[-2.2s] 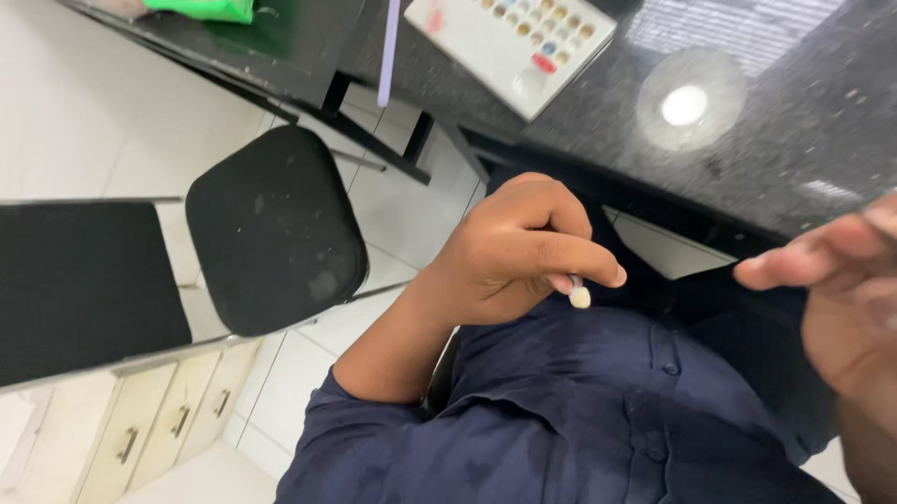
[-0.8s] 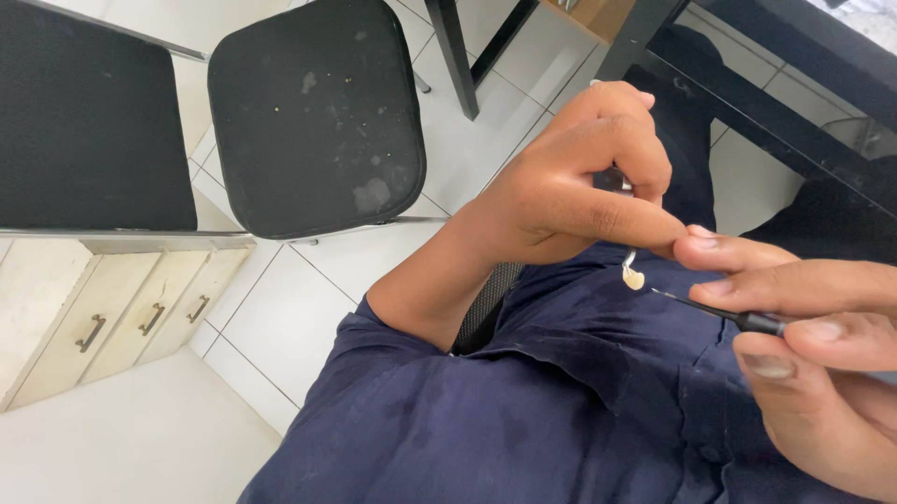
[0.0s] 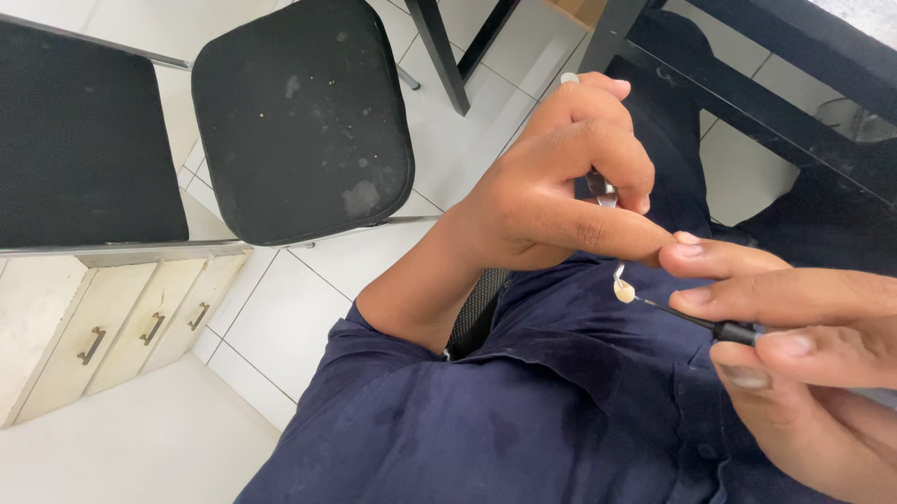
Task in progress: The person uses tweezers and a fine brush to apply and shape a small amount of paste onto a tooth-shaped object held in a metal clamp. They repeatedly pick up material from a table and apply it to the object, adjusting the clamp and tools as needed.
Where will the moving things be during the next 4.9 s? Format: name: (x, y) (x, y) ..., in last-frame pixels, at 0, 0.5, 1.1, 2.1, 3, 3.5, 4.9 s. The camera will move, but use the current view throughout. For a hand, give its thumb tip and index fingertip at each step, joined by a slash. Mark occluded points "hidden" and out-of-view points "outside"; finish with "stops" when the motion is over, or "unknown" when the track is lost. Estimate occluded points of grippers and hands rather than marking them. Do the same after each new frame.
ivory tooth crown: (624, 291) (623, 291) (630, 292) (650, 288) stops
fine brush with grey-blue handle: (764, 337) (753, 344) (759, 347) (781, 345) (806, 345) (806, 340) (835, 357)
left hand: (631, 248)/(660, 253) (631, 247)/(658, 252) (640, 242)/(667, 252) (651, 243)/(676, 246) (640, 229)/(668, 241) (638, 226)/(671, 244) (634, 224)/(663, 244)
right hand: (724, 342)/(747, 334) (726, 343)/(743, 335) (729, 343)/(749, 329) (763, 335)/(782, 316) (772, 326)/(795, 309) (776, 325)/(792, 316) (781, 326)/(787, 308)

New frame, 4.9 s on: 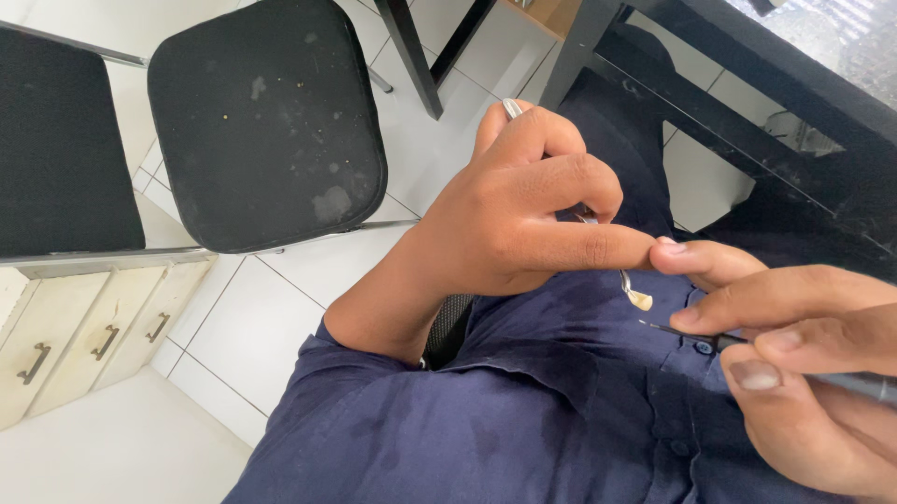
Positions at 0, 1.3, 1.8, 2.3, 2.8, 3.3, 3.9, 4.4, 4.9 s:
fine brush with grey-blue handle: (813, 370) (833, 345) (839, 344) (834, 344) (828, 348) (834, 345) (834, 340) (832, 352) (827, 351)
right hand: (760, 338)/(767, 322) (768, 316)/(782, 299) (774, 315)/(784, 295) (766, 314)/(766, 305) (765, 313)/(772, 296) (768, 311)/(774, 289) (772, 304)/(778, 278) (766, 314)/(779, 296) (758, 315)/(785, 292)

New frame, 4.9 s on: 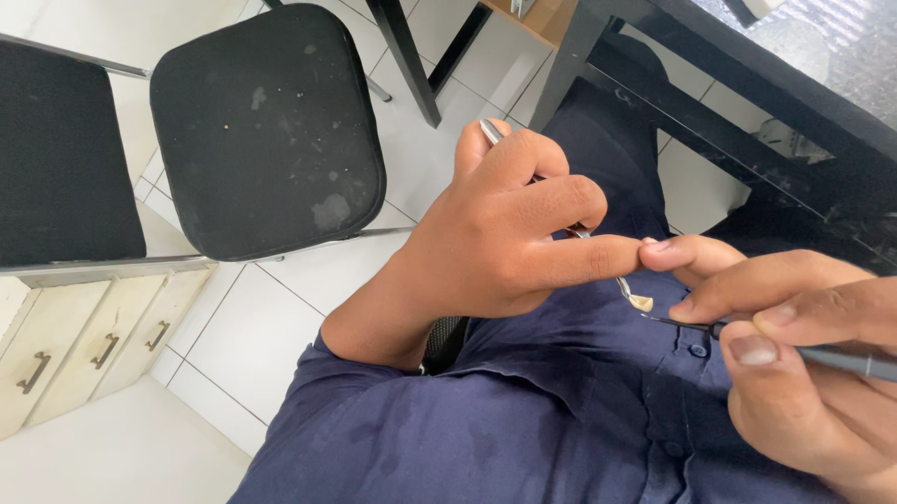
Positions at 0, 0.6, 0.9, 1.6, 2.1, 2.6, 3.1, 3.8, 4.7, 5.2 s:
curved metal clamp tweezers: (579, 231) (577, 233) (576, 243) (576, 242) (576, 248) (578, 251) (578, 253) (576, 255) (582, 256) (584, 254)
ivory tooth crown: (641, 302) (637, 308) (617, 335) (618, 331) (613, 337) (611, 341) (611, 342) (609, 343) (618, 341) (620, 338)
fine brush with grey-blue handle: (821, 356) (833, 358) (789, 373) (830, 413) (834, 415) (823, 441) (824, 444) (818, 440) (828, 431) (816, 425)
left hand: (604, 236)/(630, 258) (606, 241)/(627, 266) (624, 271)/(648, 291) (615, 270)/(644, 290) (615, 278)/(649, 300) (612, 279)/(635, 304) (613, 278)/(636, 307) (611, 275)/(637, 307) (613, 279)/(637, 303) (609, 279)/(631, 301)
right hand: (754, 320)/(779, 297) (770, 335)/(786, 314) (786, 377)/(816, 354) (725, 380)/(754, 363) (732, 387)/(755, 365) (707, 393)/(734, 383) (703, 390)/(737, 374) (703, 384)/(731, 376) (715, 379)/(745, 361) (711, 380)/(735, 367)

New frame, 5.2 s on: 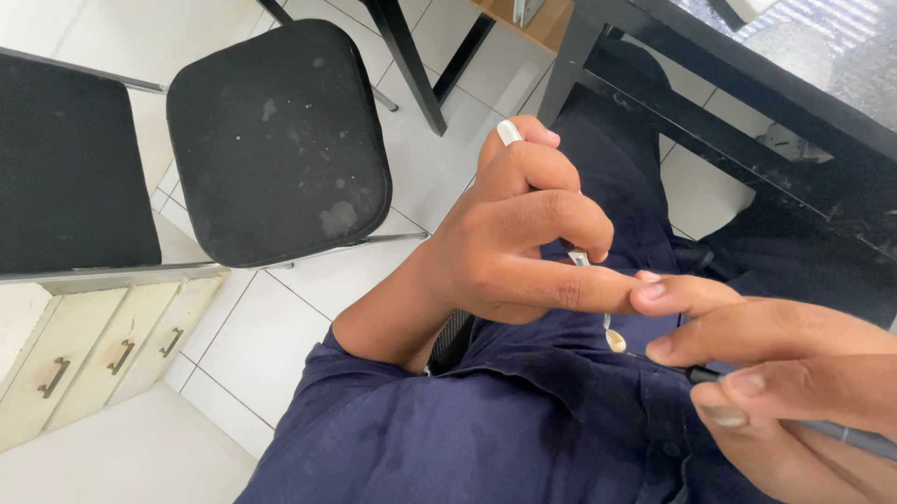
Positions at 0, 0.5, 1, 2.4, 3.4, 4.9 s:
curved metal clamp tweezers: (579, 258) (579, 257) (573, 253) (580, 187) (753, 266) (770, 345)
ivory tooth crown: (615, 340) (617, 340) (612, 336) (599, 144) (845, 220) (872, 344)
fine brush with grey-blue handle: (820, 426) (825, 432) (819, 413) outside stops
left hand: (604, 282)/(625, 304) (606, 279)/(631, 302) (604, 278)/(631, 303) (579, 188)/(604, 219) (727, 266)/(757, 267) (743, 326)/(734, 350)
right hand: (706, 381)/(726, 368) (702, 377)/(722, 351) (713, 365)/(741, 338) outside outside outside

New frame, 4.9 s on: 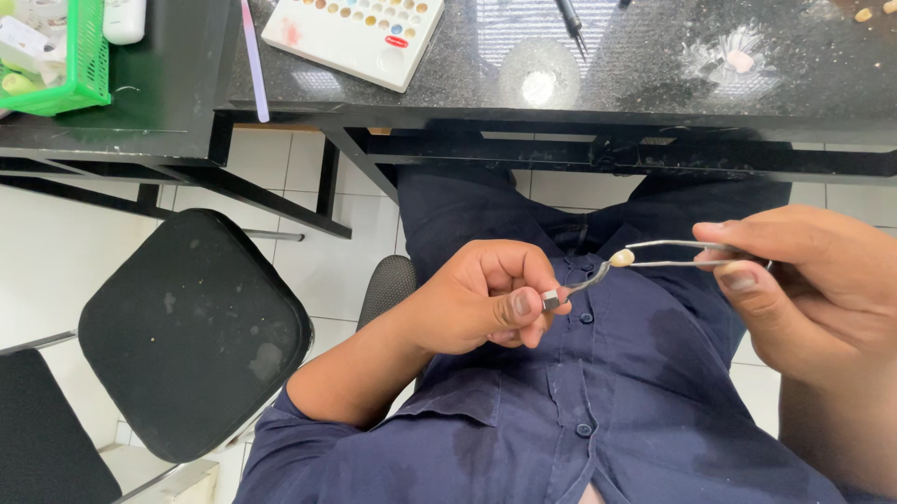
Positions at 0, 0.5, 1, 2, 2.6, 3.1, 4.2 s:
curved metal clamp tweezers: (565, 294) (567, 301) (569, 303) (569, 303) (570, 304) (568, 302) (538, 248)
ivory tooth crown: (621, 258) (627, 271) (631, 274) (630, 272) (632, 270) (631, 264) outside
silver angled tweezers: (701, 253) (703, 265) (704, 269) (703, 271) (702, 272) (701, 265) outside
left hand: (533, 293)/(553, 308) (530, 301)/(554, 314) (531, 305)/(553, 315) (531, 304)/(553, 316) (531, 305)/(553, 316) (532, 300)/(551, 313) (515, 258)/(531, 269)
right hand: (729, 259)/(722, 227) (729, 268)/(720, 236) (734, 269)/(725, 238) (732, 272)/(728, 238) (731, 270)/(724, 243) (727, 266)/(718, 244) outside

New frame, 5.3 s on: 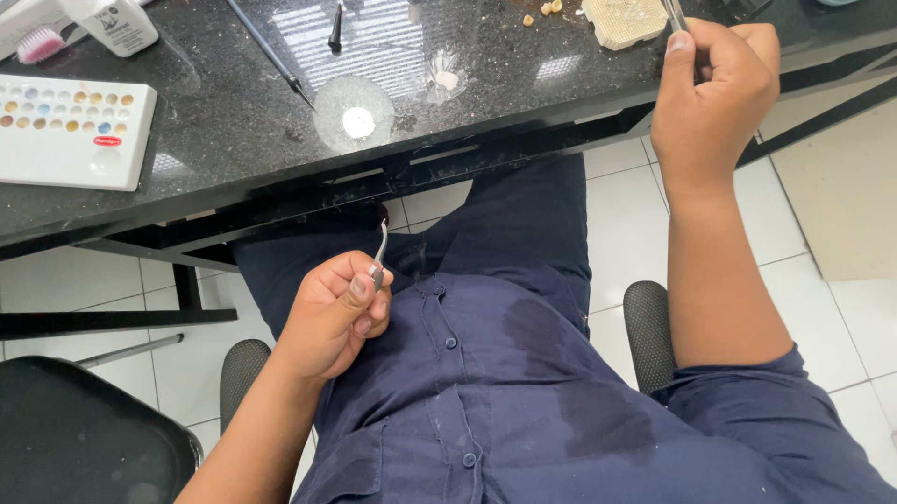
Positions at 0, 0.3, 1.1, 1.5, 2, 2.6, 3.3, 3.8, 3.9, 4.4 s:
curved metal clamp tweezers: (378, 266) (377, 267) (431, 175) (535, 56) outside outside (549, 1) (545, 14) (544, 14) (540, 22)
ivory tooth crown: hidden hidden hidden outside outside (642, 1) stops
silver angled tweezers: (677, 20) (674, 23) (677, 26) (681, 34) (682, 39) (677, 39) (709, 35) (687, 38) stops
left hand: (364, 275)/(382, 280) (363, 274)/(382, 280) (410, 195)/(428, 202) (507, 76)/(518, 100) outside/(557, 22) outside/(541, 33) (522, 11)/(535, 43) (519, 19)/(531, 52) (518, 19)/(530, 55) (513, 24)/(525, 61)
right hand: (683, 46)/(677, 33) (680, 50)/(671, 40) (685, 61)/(673, 44) (689, 66)/(681, 43) (687, 72)/(686, 50) (681, 80)/(683, 49) (716, 74)/(717, 59) (702, 73)/(700, 59) stops

